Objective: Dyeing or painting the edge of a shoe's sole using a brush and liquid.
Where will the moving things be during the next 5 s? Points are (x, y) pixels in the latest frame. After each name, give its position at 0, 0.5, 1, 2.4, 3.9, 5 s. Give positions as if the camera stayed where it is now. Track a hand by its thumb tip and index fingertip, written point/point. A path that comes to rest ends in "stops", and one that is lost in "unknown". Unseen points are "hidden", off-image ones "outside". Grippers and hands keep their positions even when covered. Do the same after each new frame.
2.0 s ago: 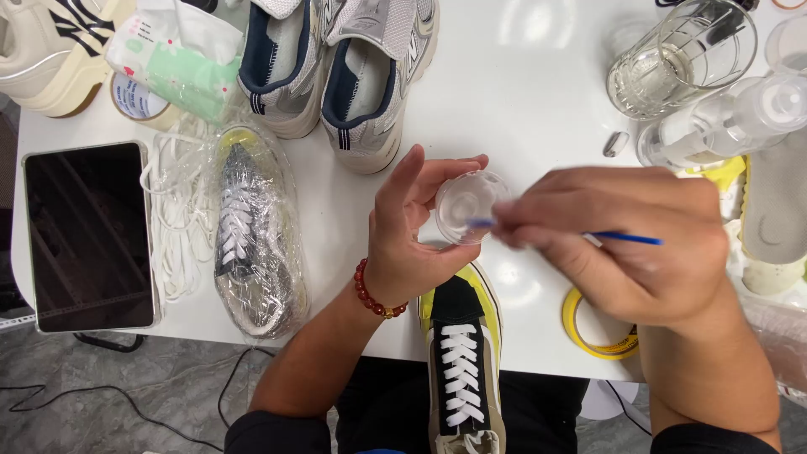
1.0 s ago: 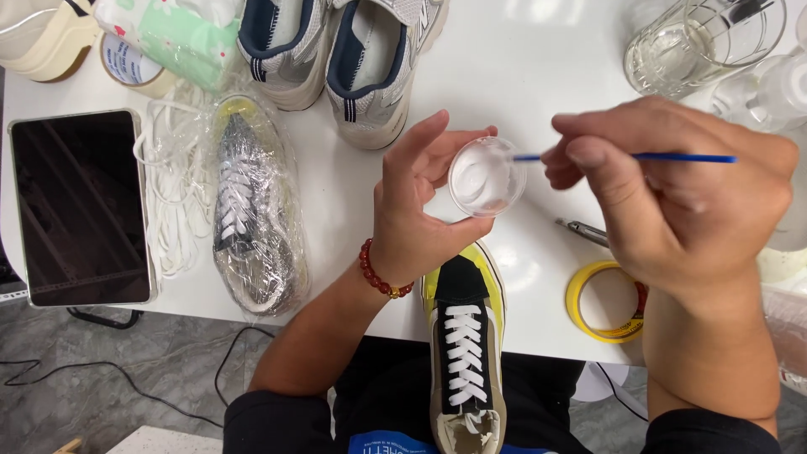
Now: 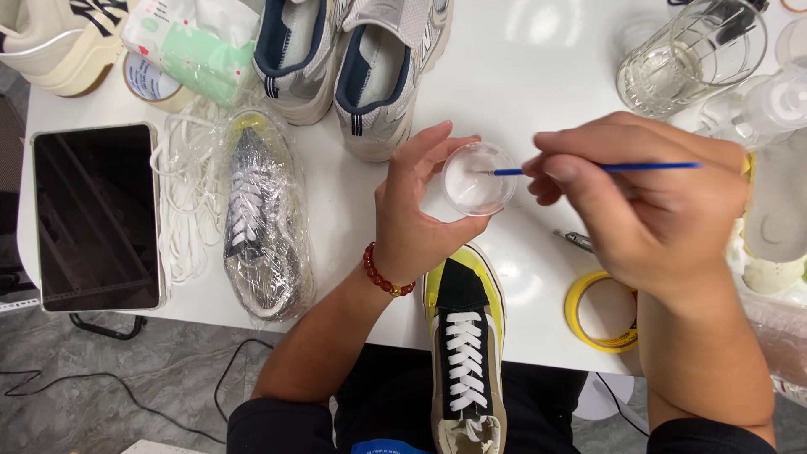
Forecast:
small clear cup of white paste: (479, 179) (479, 180) (482, 183) (444, 170) (453, 181) (471, 180)
blue paintbrush: (586, 168) (581, 164) (601, 177) (622, 165) (611, 105) (639, 123)
left hand: (496, 207)/(449, 125) (496, 207)/(449, 129) (494, 212)/(447, 130) (462, 203)/(396, 112) (471, 221)/(401, 114) (485, 215)/(421, 130)
right hand: (562, 140)/(554, 133) (538, 151)/(554, 139) (565, 144)/(581, 139) (685, 164)/(668, 151) (650, 80)/(628, 86) (753, 102)/(716, 87)

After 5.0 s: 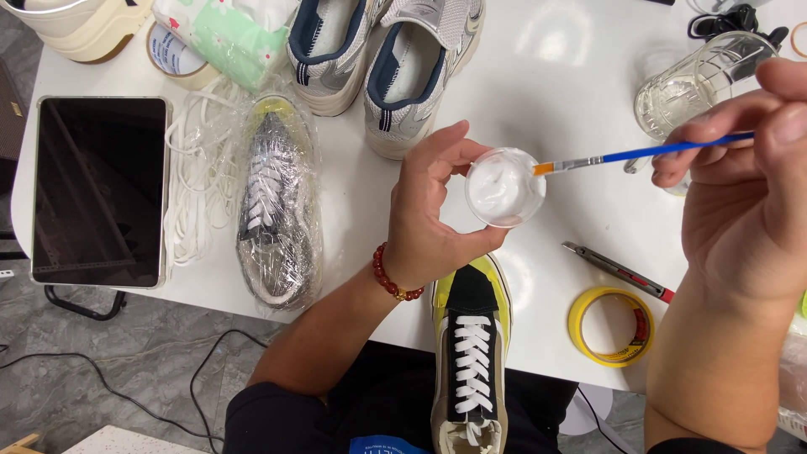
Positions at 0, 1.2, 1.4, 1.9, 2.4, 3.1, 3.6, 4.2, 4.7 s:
small clear cup of white paste: (504, 188) (490, 184) (493, 188) (497, 189) (496, 190) (489, 179) (505, 188) stops
blue paintbrush: (668, 149) (661, 151) (645, 193) (645, 218) (642, 214) (684, 156) (694, 260) (615, 299) (615, 338)
black and tan sneaker with yellow masking tape: (472, 353) (472, 353) (472, 353) (472, 353) (472, 353) (472, 353) (490, 366) (482, 390) (469, 390)
left hand: (508, 224)/(462, 132) (497, 212)/(447, 138) (500, 215)/(451, 146) (509, 214)/(465, 155) (505, 213)/(469, 160) (490, 208)/(483, 128) (502, 286)/(477, 253) (459, 337)/(482, 295) (467, 388)/(473, 290)
right hand: (784, 140)/(748, 123) (774, 161)/(757, 113) (703, 193)/(693, 164) (620, 193)/(626, 186) (630, 197)/(634, 182) (792, 148)/(762, 129) (761, 261)/(736, 258) (676, 304)/(654, 296) (693, 351)/(673, 342)

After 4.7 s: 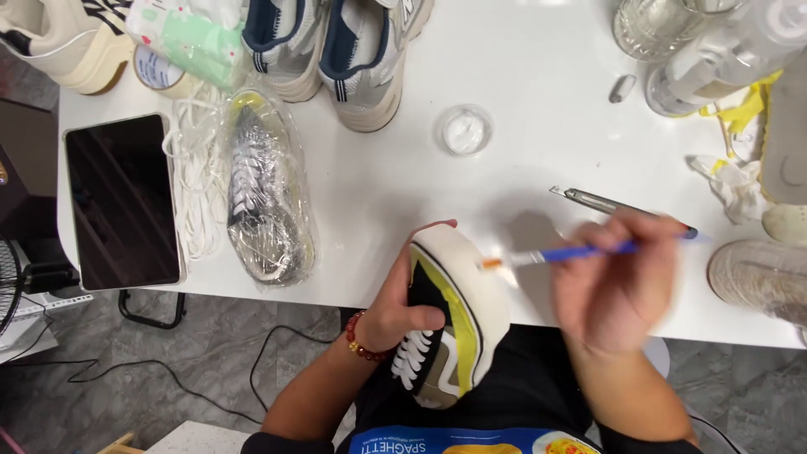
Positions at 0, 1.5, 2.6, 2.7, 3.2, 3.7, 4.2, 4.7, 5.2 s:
blue paintbrush: (590, 250) (606, 310) (601, 316) (603, 292) (595, 272) (612, 297) (595, 270) (591, 246) (599, 303)
black and tan sneaker with yellow masking tape: (450, 320) (445, 309) (441, 306) (442, 306) (449, 308) (446, 311) (441, 313) (446, 315) (451, 320)
left hand: (441, 315)/(449, 229) (429, 309)/(452, 236) (421, 307)/(450, 232) (422, 309)/(451, 233) (428, 309)/(447, 235) (427, 309)/(442, 240) (394, 309)/(453, 238) (399, 305)/(452, 232) (419, 301)/(466, 241)
right hand: (672, 247)/(647, 241) (645, 321)/(620, 292) (642, 319)/(612, 297) (641, 302)/(606, 278) (627, 283)/(596, 258) (639, 301)/(613, 280) (625, 262)/(589, 254) (597, 224)/(562, 230) (634, 305)/(605, 284)

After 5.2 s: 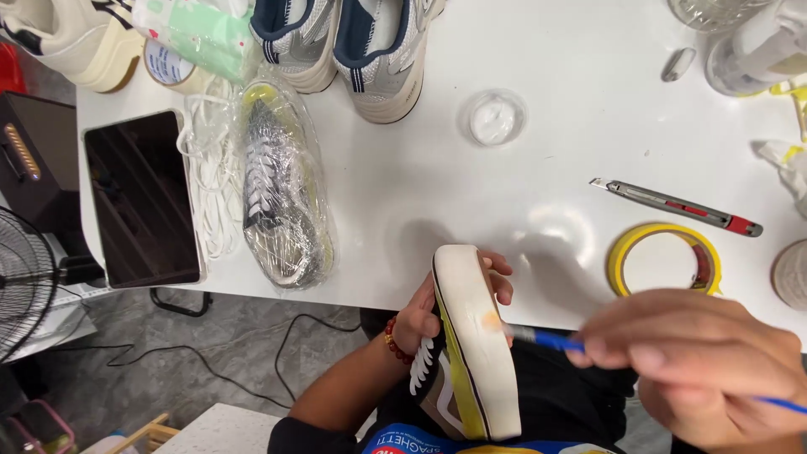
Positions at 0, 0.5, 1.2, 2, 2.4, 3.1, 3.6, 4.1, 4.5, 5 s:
blue paintbrush: (637, 361) (641, 385) (636, 376) (645, 340) (670, 304) (699, 185) (722, 180) (729, 171) (746, 164) (724, 131)
black and tan sneaker with yellow masking tape: (469, 347) (478, 348) (464, 318) (452, 286) (448, 275) (427, 294) (425, 268) (425, 262) (395, 261) (368, 206)
left hand: (434, 325)/(486, 258) (448, 328)/(493, 269) (438, 259)/(477, 227) (430, 231)/(450, 198) (415, 209)/(440, 188) (425, 237)/(406, 212) (410, 211)/(383, 197) (490, 370)/(453, 334) (382, 334)/(338, 258) (336, 317)/(310, 218)
right hand: (681, 369)/(645, 338) (684, 411)/(656, 377) (656, 388)/(641, 362) (655, 354)/(637, 316) (690, 315)/(655, 276) (763, 171)/(714, 161) (794, 153)/(733, 152) (795, 142)/(733, 146) (803, 139)/(739, 142) (778, 103)/(745, 105)

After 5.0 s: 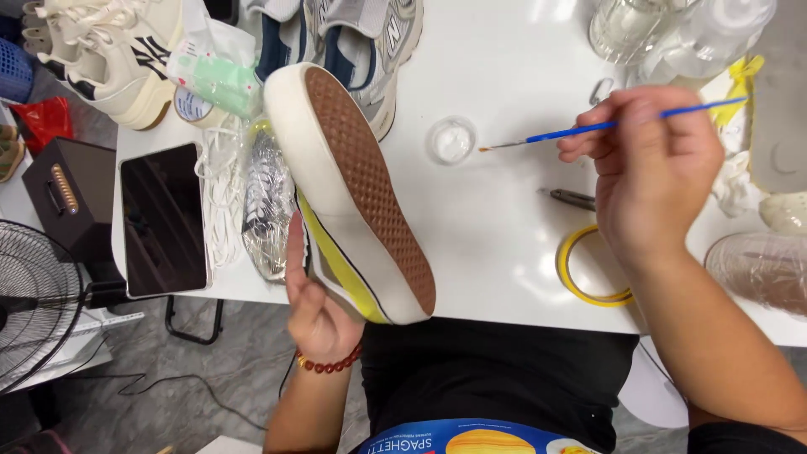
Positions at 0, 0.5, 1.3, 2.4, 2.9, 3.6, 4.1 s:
blue paintbrush: (612, 125) (489, 112) (633, 124) (567, 318) (696, 199) (679, 221) (643, 224)
black and tan sneaker with yellow masking tape: (349, 199) (333, 90) (384, 187) (416, 259) (431, 194) (456, 168) (459, 172)
left hand: (318, 289)/(301, 211) (339, 180)/(282, 127) (369, 254)/(351, 218) (390, 323)/(384, 312) (402, 249)/(403, 229) (417, 228)/(416, 214) (417, 233)/(415, 216)
right hand: (640, 102)/(622, 105) (477, 109)/(480, 104) (689, 97)/(675, 108) (574, 315)/(618, 319) (721, 221)/(753, 183) (707, 243)/(721, 212) (701, 264)/(720, 235)

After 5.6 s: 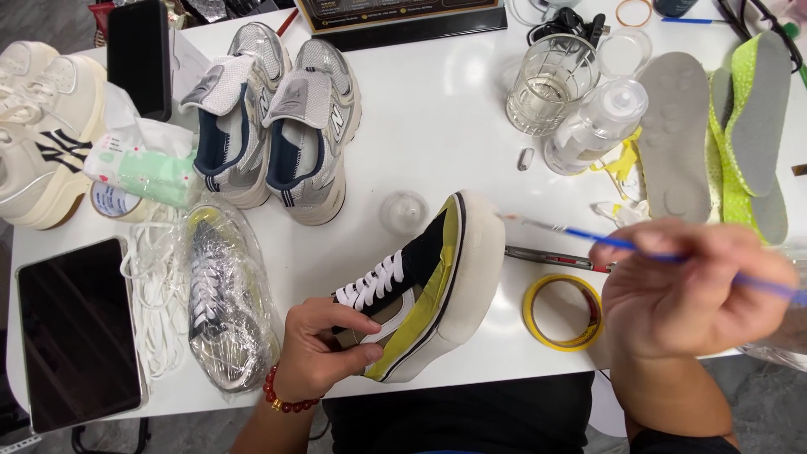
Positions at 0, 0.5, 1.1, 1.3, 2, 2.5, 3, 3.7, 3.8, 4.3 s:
blue paintbrush: (649, 255) (603, 342) (575, 356) (587, 367) (549, 348) (525, 336) (520, 351) (571, 340) (566, 341) (573, 331)
black and tan sneaker with yellow masking tape: (422, 290) (418, 291) (414, 289) (412, 290) (407, 291) (400, 293) (399, 290) (400, 282) (400, 282) (406, 283)
left hand: (377, 352)/(375, 333) (375, 357)/(371, 337) (375, 354)/(369, 331) (374, 353)/(368, 329) (373, 354)/(371, 329) (382, 364)/(377, 338) (384, 371)/(376, 346) (396, 373)/(378, 350) (397, 373)/(381, 349) (404, 374)/(390, 356)
right hand: (728, 251)/(707, 236) (641, 374)/(654, 342) (597, 381)/(619, 365) (555, 364)/(593, 365) (568, 370)/(606, 372) (541, 348)/(576, 359) (529, 360)/(562, 381) (635, 371)/(620, 325) (623, 363)/(614, 324) (629, 363)/(620, 320)

